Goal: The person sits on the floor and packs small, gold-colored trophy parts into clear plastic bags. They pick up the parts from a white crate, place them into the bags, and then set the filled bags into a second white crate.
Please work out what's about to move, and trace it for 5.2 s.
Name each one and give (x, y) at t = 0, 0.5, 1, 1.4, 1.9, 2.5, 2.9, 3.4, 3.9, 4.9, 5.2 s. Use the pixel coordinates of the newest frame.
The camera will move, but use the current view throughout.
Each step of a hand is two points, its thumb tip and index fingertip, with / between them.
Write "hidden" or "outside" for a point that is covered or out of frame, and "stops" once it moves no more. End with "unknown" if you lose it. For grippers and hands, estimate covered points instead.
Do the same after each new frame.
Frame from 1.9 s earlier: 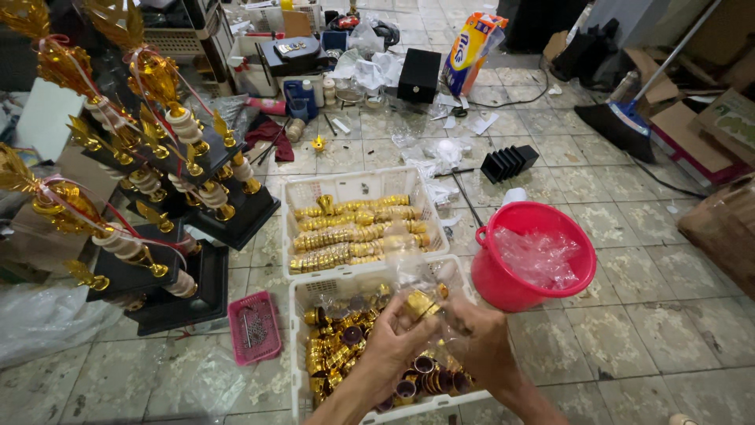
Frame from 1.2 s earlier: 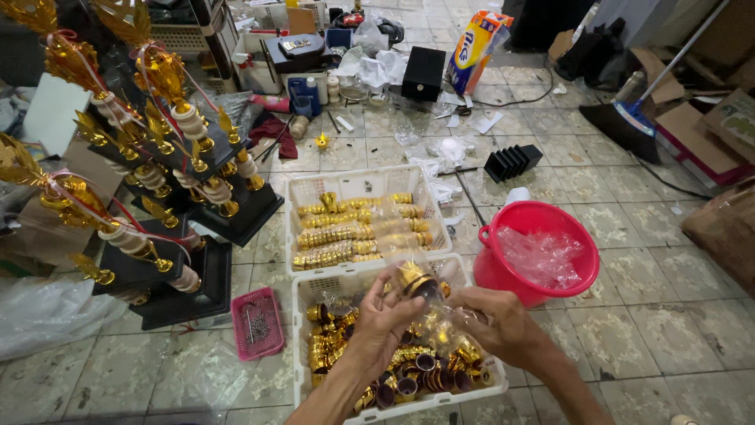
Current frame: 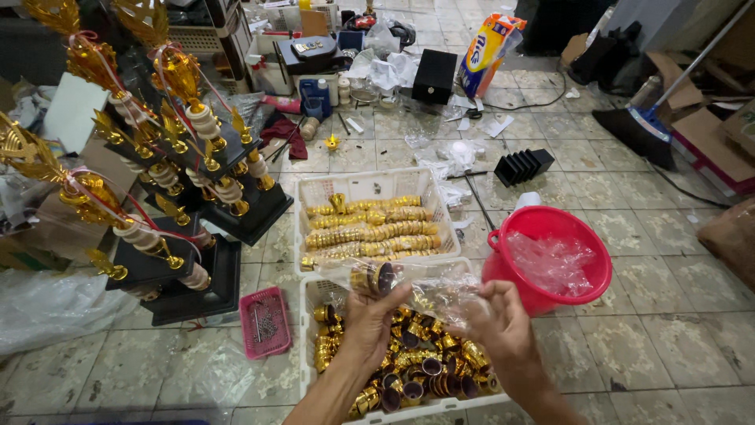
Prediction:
clear plastic bag: (410, 287) (411, 276) (416, 270) (442, 275) (444, 280) (463, 294) (461, 310) (457, 312) (443, 267) (419, 244) (417, 244)
stack of gold trophy parts: (372, 277) (368, 275) (367, 262) (377, 272) (378, 278) (392, 290) (396, 300) (398, 303) (374, 275) (360, 261) (360, 261)
left hand: (407, 288)/(379, 279) (405, 286)/(383, 252) (396, 276)/(382, 266) (397, 281)/(382, 261) (410, 298)/(396, 267) (418, 310)/(410, 275) (421, 325)/(415, 286) (422, 326)/(414, 288) (408, 290)/(396, 265) (386, 270)/(378, 244) (385, 269)/(377, 245)
right hand: (470, 305)/(478, 294) (470, 301)/(469, 302) (499, 287)/(490, 281) (536, 278)/(513, 271) (528, 293)/(522, 278) (551, 300)/(523, 268) (532, 308)/(509, 289) (521, 323)/(509, 296) (536, 263)/(524, 271) (412, 344)/(410, 335) (415, 328)/(416, 318)

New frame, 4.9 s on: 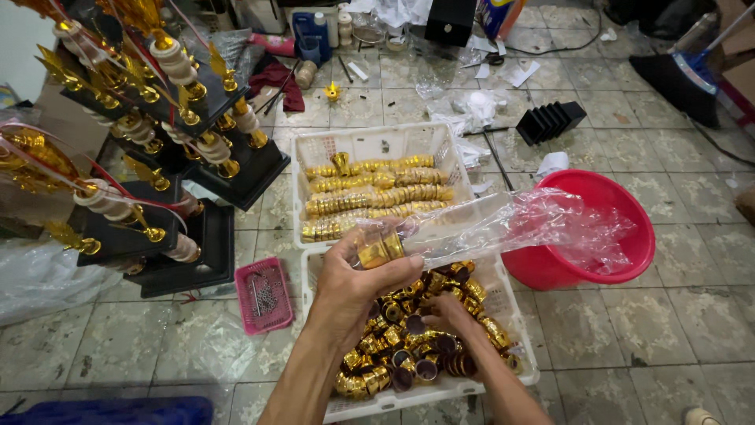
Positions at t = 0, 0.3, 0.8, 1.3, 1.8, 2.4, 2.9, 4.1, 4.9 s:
clear plastic bag: (460, 229) (457, 229) (459, 228) (457, 229) (463, 238) (467, 268) (493, 272) (494, 293) (497, 325)
stack of gold trophy parts: (380, 250) (379, 250) (379, 249) (376, 250) (379, 254) (382, 271) (400, 276) (397, 283) (415, 302)
stack of gold trophy parts: hidden hidden hidden hidden hidden hidden (611, 269) (597, 308) (557, 343)
left hand: (416, 266)/(402, 226) (415, 264)/(401, 227) (417, 263)/(401, 228) (414, 263)/(402, 223) (418, 274)/(405, 227) (420, 300)/(410, 245) (438, 303)/(424, 251) (430, 314)/(425, 264) (443, 348)/(444, 287)
right hand: (424, 321)/(421, 310) (429, 304)/(430, 293) (416, 317)/(403, 299) (404, 335)/(403, 317) (411, 328)/(408, 325) (485, 282)/(484, 271) (641, 268)/(591, 237) (637, 311)/(589, 269) (557, 338)/(568, 334)

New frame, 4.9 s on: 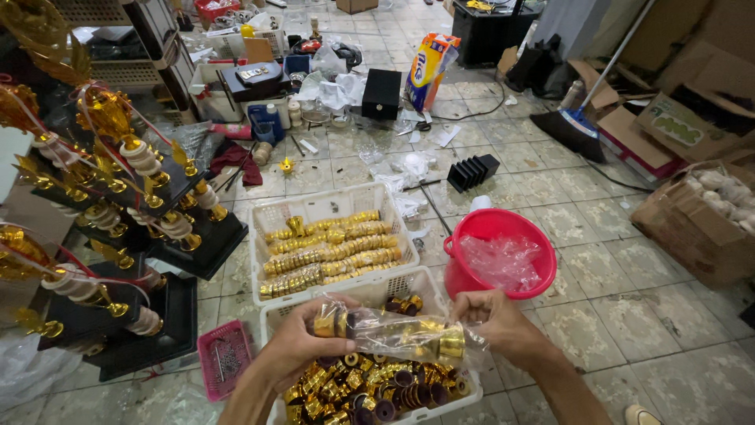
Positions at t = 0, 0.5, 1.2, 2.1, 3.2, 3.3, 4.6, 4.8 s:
clear plastic bag: (395, 332) (399, 337) (405, 349) (411, 365) (459, 318) (453, 315) (370, 284) (368, 285)
stack of gold trophy parts: (330, 322) (340, 329) (364, 344) (367, 362) hidden hidden (303, 324) (300, 321)
stack of gold trophy parts: (442, 340) (430, 342) (415, 353) (399, 363) hidden hidden (325, 310) (325, 307)
left hand: (351, 353)/(355, 309) (359, 358)/(365, 315) (383, 370)/(391, 331) (392, 383)/(408, 347) unknown
right hand: (443, 337)/(448, 331) (436, 346)/(433, 334) (431, 351)/(434, 357) (415, 346)/(413, 359) (480, 301)/(469, 293) (483, 300)/(472, 288) (437, 347)/(441, 346) (394, 385)/(395, 373)

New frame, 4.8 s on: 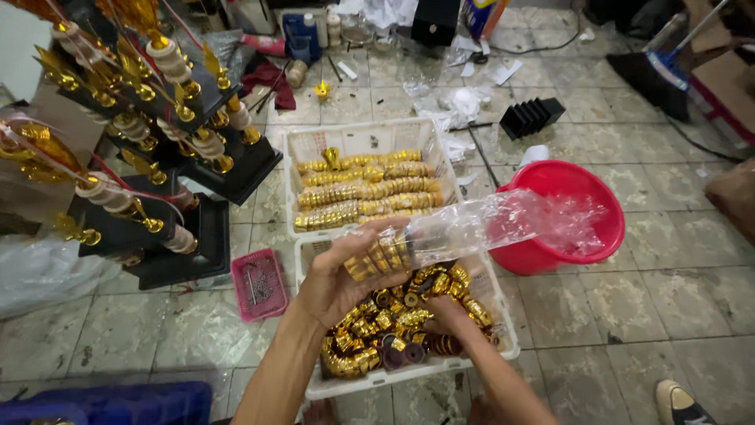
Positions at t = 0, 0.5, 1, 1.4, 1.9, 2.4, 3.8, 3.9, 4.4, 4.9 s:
clear plastic bag: (446, 233) (452, 235) (449, 234) (445, 237) (436, 236) (443, 250) (457, 291) (456, 293) (464, 299) (466, 312)
stack of gold trophy parts: (361, 264) (363, 264) (362, 264) (356, 267) (351, 269) (350, 280) (361, 291) (362, 294) (372, 298) (383, 309)
stack of gold trophy parts: (392, 253) (393, 253) (391, 253) (386, 256) (383, 255) (384, 266) (396, 287) (398, 290) (405, 296) (420, 306)
stack of gold trophy parts: hidden hidden hidden hidden hidden hidden (552, 296) (553, 297) (526, 303) (504, 318)
left hand: (369, 236)/(404, 223) (360, 225)/(404, 222) (359, 225)/(401, 221) (351, 227)/(397, 221) (345, 228)/(390, 223) (358, 248)/(400, 231) (386, 266)/(418, 263) (387, 268)/(418, 264) (392, 274)/(426, 270) (406, 284)/(440, 281)
right hand: (425, 330)/(425, 318) (425, 325)/(429, 330) (407, 324)/(415, 315) (414, 345)/(413, 330) (406, 361)/(414, 348) (415, 343)/(418, 333) (575, 300)/(536, 262) (559, 302)/(531, 261) (535, 298)/(552, 296) (517, 316)/(519, 303)

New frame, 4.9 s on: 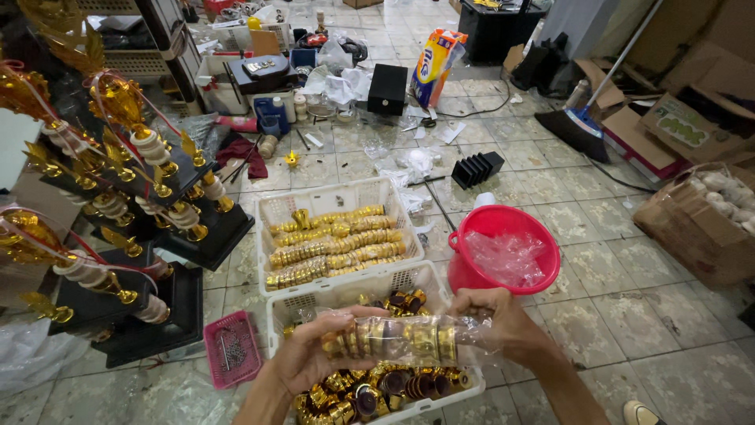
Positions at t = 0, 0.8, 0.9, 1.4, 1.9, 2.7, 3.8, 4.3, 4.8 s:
clear plastic bag: (403, 340) (414, 343) (416, 342) (413, 338) (412, 336) (418, 338) (415, 342) (412, 331) (410, 324)
stack of gold trophy parts: (365, 339) (380, 347) (381, 347) (380, 344) (379, 344) (381, 346) (381, 348) (375, 343) (377, 343)
stack of gold trophy parts: (434, 341) (435, 342) (429, 342) (425, 338) (426, 336) (429, 339) (426, 343) (417, 333) (414, 325)
left hand: (350, 320)/(383, 316) (355, 316)/(403, 318) (357, 313)/(405, 320) (357, 312)/(403, 317) (356, 313)/(403, 316) (357, 316)/(403, 317) (360, 320)/(407, 320) (353, 311)/(403, 309) (345, 309)/(401, 302)
right hand: (446, 339)/(447, 328) (438, 339)/(440, 327) (436, 340)/(440, 329) (443, 328)/(453, 318) (444, 327)/(446, 323) (441, 329)/(437, 328) (438, 329)/(440, 333) (456, 321)/(452, 301) (458, 352)/(440, 321)

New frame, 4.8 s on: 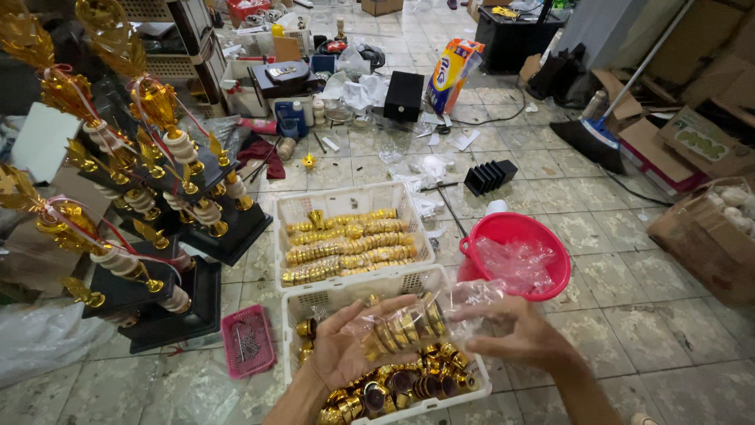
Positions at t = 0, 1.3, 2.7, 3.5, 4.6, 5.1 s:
clear plastic bag: (422, 319) (428, 302) (433, 321) (428, 311) (423, 310) (425, 321)
stack of gold trophy parts: (426, 320) (433, 306) (441, 321) (434, 313) (431, 308) (423, 323)
left hand: (362, 302)/(414, 298) (391, 325)/(387, 286) (419, 351)/(406, 304) (417, 341)/(409, 298) (409, 342)/(405, 288) (397, 340)/(416, 302)
right hand: (467, 346)/(450, 317) (462, 320)/(445, 316) (454, 331)/(450, 330) (455, 325)/(450, 317) (447, 330)/(440, 318) (463, 335)/(447, 323)

